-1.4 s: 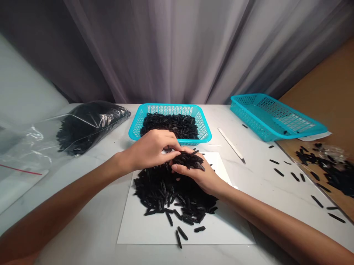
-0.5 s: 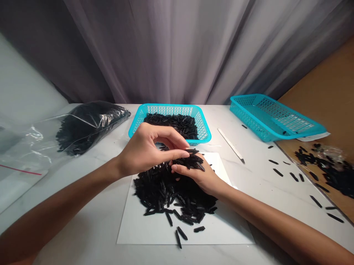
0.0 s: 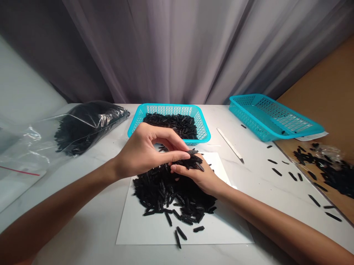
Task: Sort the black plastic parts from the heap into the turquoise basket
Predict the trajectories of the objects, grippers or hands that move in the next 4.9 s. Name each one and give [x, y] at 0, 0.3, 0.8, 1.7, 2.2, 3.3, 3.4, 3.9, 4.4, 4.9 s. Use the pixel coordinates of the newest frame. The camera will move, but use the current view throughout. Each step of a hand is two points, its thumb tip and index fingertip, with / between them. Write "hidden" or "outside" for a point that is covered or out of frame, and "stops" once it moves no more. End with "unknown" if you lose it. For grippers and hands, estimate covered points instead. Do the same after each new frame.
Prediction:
slim black plastic part: [191, 152] [253, 124] hidden hidden hidden hidden hidden hidden hidden hidden
left hand: [186, 157]/[184, 153] [237, 120]/[250, 120] [189, 162]/[194, 156] [182, 153]/[184, 151] [182, 152]/[184, 149] [164, 125]/[162, 110] [177, 141]/[180, 129] [188, 151]/[189, 151] [189, 159]/[191, 157] [190, 162]/[196, 158]

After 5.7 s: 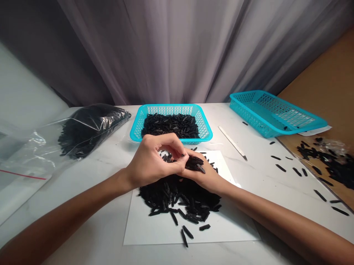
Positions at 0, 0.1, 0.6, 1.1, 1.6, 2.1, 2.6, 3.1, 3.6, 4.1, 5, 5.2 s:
slim black plastic part: [190, 158] [189, 156] [184, 146] [189, 152] [185, 149] hidden hidden hidden hidden hidden hidden hidden
slim black plastic part: hidden hidden hidden hidden hidden hidden [199, 168] [195, 159] stops
left hand: [186, 158]/[185, 158] [186, 155]/[185, 154] [187, 150]/[191, 145] [191, 156]/[187, 155] [185, 149]/[183, 150] [164, 132]/[164, 134] [194, 165]/[198, 166] [190, 155]/[193, 152] [192, 152]/[190, 153] [194, 157]/[189, 154] [196, 162]/[189, 156] [197, 162]/[190, 157]

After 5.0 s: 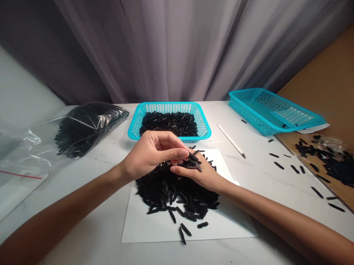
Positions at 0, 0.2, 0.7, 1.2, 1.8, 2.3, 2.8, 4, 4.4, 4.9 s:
slim black plastic part: [194, 158] [195, 159] [190, 157] [186, 140] [173, 133] [181, 141] [170, 129] hidden hidden hidden
slim black plastic part: hidden hidden hidden hidden hidden hidden hidden [190, 159] [187, 148] [187, 149]
left hand: [193, 160]/[187, 154] [195, 159]/[187, 155] [190, 147]/[186, 153] [183, 137]/[180, 138] [175, 131]/[173, 119] [182, 137]/[176, 129] [170, 126]/[167, 125] [189, 161]/[189, 159] [185, 152]/[183, 147] [183, 153]/[188, 148]

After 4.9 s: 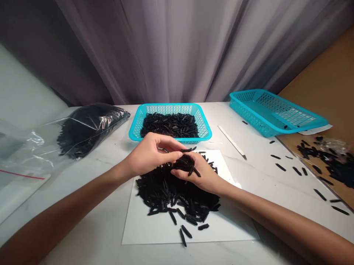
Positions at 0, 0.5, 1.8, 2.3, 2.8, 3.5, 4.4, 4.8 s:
slim black plastic part: [187, 150] [187, 151] [176, 140] [180, 142] hidden hidden hidden hidden
slim black plastic part: hidden hidden hidden hidden hidden [187, 169] [187, 157] [160, 116]
left hand: [183, 154]/[189, 150] [183, 151]/[189, 149] [175, 142]/[179, 121] [182, 144]/[178, 120] [165, 132]/[165, 135] [190, 176]/[195, 168] [189, 151]/[195, 151] [162, 122]/[162, 118]

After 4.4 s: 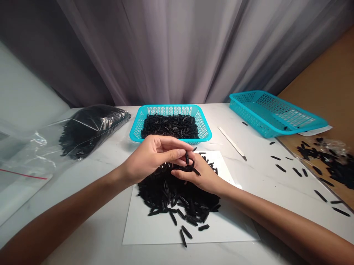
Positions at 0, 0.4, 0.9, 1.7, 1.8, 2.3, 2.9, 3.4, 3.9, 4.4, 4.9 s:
slim black plastic part: [187, 158] [161, 117] hidden hidden hidden hidden hidden hidden hidden hidden hidden
slim black plastic part: hidden hidden hidden hidden hidden hidden [185, 163] [182, 157] [177, 149] [170, 135] hidden
left hand: [189, 151]/[195, 152] [162, 123]/[163, 119] [181, 169]/[189, 163] [178, 160]/[183, 161] [180, 162]/[184, 162] [185, 163]/[183, 158] [190, 170]/[181, 164] [186, 165]/[181, 154] [181, 156]/[174, 144] [174, 137]/[168, 132] [184, 173]/[183, 170]

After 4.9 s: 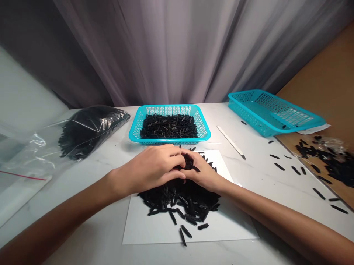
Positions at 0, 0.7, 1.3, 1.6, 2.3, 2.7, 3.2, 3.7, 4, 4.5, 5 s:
handful of black plastic parts: [188, 163] [184, 163] [183, 163] [183, 163] [185, 162] [184, 167] [185, 174] hidden hidden hidden hidden
left hand: [183, 173]/[182, 170] [177, 156]/[182, 151] [177, 158]/[184, 144] [176, 157]/[184, 144] [176, 166]/[182, 158] [171, 160]/[176, 160] [175, 166]/[173, 161] [184, 174]/[185, 150] [180, 186]/[186, 147] [148, 198]/[156, 151] [176, 163]/[174, 144]
right hand: [172, 175]/[177, 165] [170, 174]/[175, 164] [170, 173]/[173, 163] [170, 174]/[172, 162] [170, 175]/[173, 163] [171, 177]/[171, 162] [179, 186]/[171, 168] [176, 170]/[176, 170] [183, 146]/[183, 155] [226, 141]/[203, 148] [224, 164]/[211, 160]

